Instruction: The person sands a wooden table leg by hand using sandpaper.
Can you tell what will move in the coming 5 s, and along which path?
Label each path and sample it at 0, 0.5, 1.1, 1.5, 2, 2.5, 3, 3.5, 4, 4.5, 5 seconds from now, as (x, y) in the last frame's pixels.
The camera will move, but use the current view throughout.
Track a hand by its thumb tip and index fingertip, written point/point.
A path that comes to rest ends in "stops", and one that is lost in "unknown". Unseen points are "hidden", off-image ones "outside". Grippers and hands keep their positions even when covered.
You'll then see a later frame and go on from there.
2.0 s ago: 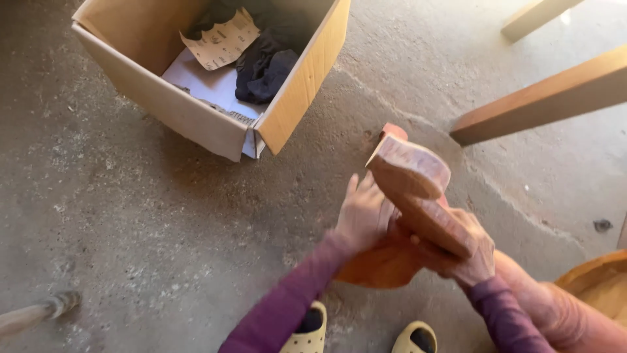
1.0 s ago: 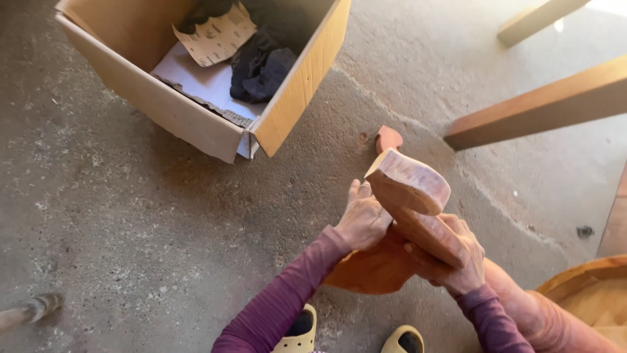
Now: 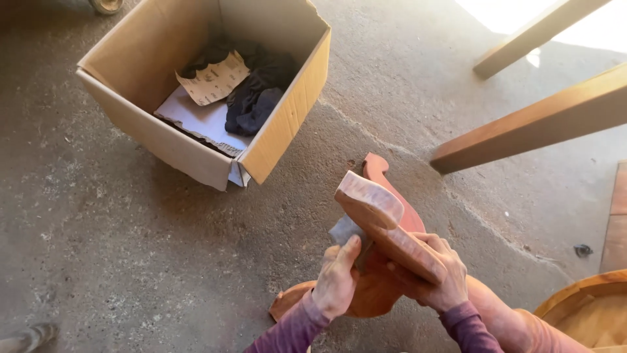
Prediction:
folded dark grey sandpaper: (349, 235) (346, 221) (348, 235) (315, 225) (335, 245) (341, 244) (404, 266) (447, 281) (446, 285) (463, 303) (532, 307)
left hand: (353, 241)/(372, 228) (337, 213)/(363, 204) (340, 228)/(357, 212) (313, 220)/(322, 227) (319, 234)/(345, 224) (315, 227)/(331, 210) (395, 271)/(407, 248) (430, 294)/(445, 265) (421, 296)/(454, 276) (454, 319)/(447, 293) (508, 296)/(493, 279)
right hand: (390, 268)/(401, 239) (391, 266)/(398, 235) (394, 270)/(404, 242) (393, 265)/(399, 236) (400, 255)/(422, 235) (438, 260)/(422, 256) (389, 263)/(417, 238) (412, 292)/(427, 267) (469, 330)/(472, 311) (467, 322)/(460, 287) (543, 316)/(511, 285)

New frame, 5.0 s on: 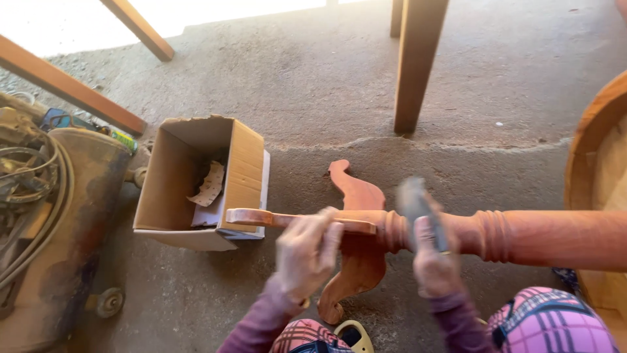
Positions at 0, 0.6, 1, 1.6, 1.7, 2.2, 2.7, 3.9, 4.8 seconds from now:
folded dark grey sandpaper: (421, 211) (332, 223) (373, 216) (340, 210) (367, 210) (368, 212) (353, 211) (342, 209) (342, 206)
left hand: (333, 221)/(337, 214) (256, 190)/(255, 183) (260, 194)/(261, 190) (266, 188)/(267, 189) (264, 192)/(264, 191) (264, 196)/(262, 188) (263, 193)/(259, 185) (243, 206)/(242, 193) (236, 212)/(243, 199)
right hand: (422, 214)/(407, 204) (321, 221)/(314, 215) (357, 216)/(355, 222) (332, 208)/(319, 222) (358, 213)/(339, 223) (370, 208)/(349, 217) (365, 211)/(344, 217) (359, 207)/(339, 209) (353, 206)/(337, 206)

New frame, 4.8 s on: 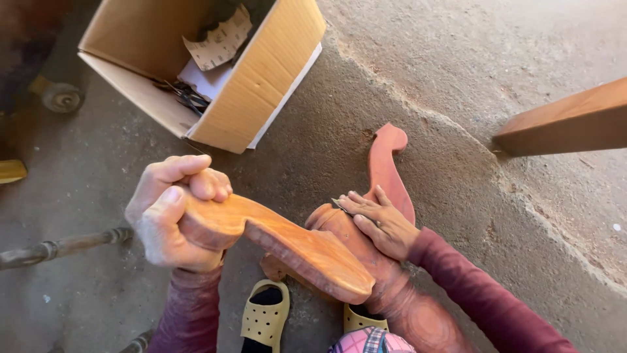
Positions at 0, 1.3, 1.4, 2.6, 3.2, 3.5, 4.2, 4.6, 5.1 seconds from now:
folded dark grey sandpaper: (349, 210) (299, 232) (273, 217) (318, 250) (317, 262) (197, 213) (376, 209) (384, 161) (383, 135)
left hand: (168, 198)/(201, 167) (169, 199)/(203, 167) (167, 199)/(201, 168) (176, 205)/(198, 159) (173, 211)/(189, 161) (161, 210)/(167, 155) (173, 214)/(192, 178) (170, 211)/(194, 178) (172, 208)/(194, 178)
right hand: (360, 223)/(344, 201) (326, 255)/(295, 217) (305, 246)/(273, 204) (342, 265)/(301, 235) (341, 283)/(305, 243) (232, 238)/(184, 195) (389, 224)/(374, 202) (385, 168)/(383, 147) (380, 154)/(380, 135)

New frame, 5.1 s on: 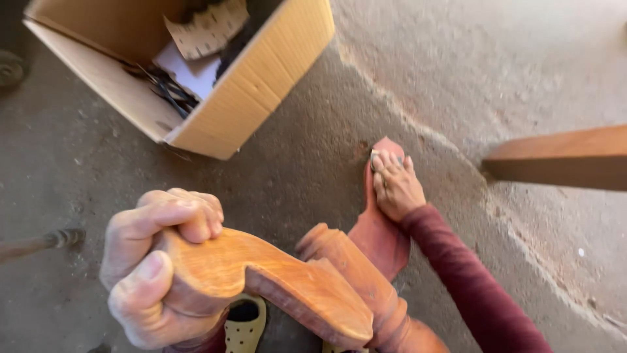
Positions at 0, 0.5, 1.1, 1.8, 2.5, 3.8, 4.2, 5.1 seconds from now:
folded dark grey sandpaper: (380, 160) (374, 151) (381, 149) (366, 216) (384, 202) (338, 238) (335, 251) (362, 194)
left hand: (165, 262)/(194, 220) (169, 268)/(196, 221) (168, 263)/(203, 216) (173, 253)/(201, 210) (170, 249)/(193, 211) stops
right hand: (376, 179)/(377, 159) (370, 166)/(371, 149) (377, 163)/(378, 147) (378, 234)/(362, 212) (390, 222)/(382, 197) (354, 251)/(331, 229) (356, 273)/(332, 245) (375, 209)/(359, 194)

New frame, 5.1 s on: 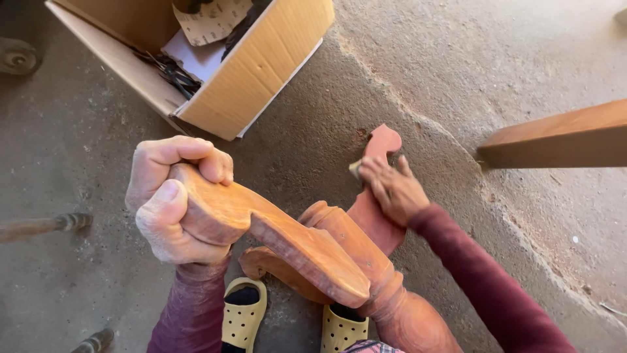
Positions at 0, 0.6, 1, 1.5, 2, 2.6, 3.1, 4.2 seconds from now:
folded dark grey sandpaper: (362, 171) (364, 144) (379, 189) (378, 197) (376, 233) outside outside (235, 307)
left hand: (177, 187)/(206, 158) (174, 189)/(204, 156) (180, 186)/(206, 156) (183, 187)/(211, 156) (200, 124)/(231, 130) outside outside/(41, 123) (204, 321)/(188, 297)
right hand: (373, 184)/(359, 171) (362, 156)/(357, 144) (383, 207)/(379, 183) (384, 215)/(380, 189) (385, 233)/(375, 224) outside (255, 219)/(262, 185) (313, 288)/(313, 212)

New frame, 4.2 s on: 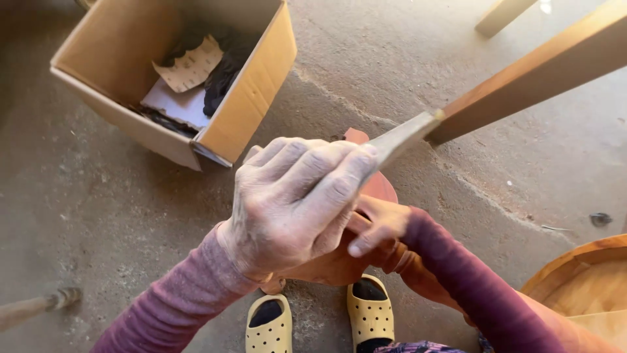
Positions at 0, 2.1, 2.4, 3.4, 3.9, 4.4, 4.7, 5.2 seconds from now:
folded dark grey sandpaper: (392, 145) hidden hidden hidden hidden hidden (304, 134) (351, 176)
left hand: (361, 180)/(370, 144) (290, 122)/(290, 114) (282, 118)/(279, 114) (283, 104)/(281, 93) (270, 125)/(288, 117) (265, 142)/(282, 120) stops

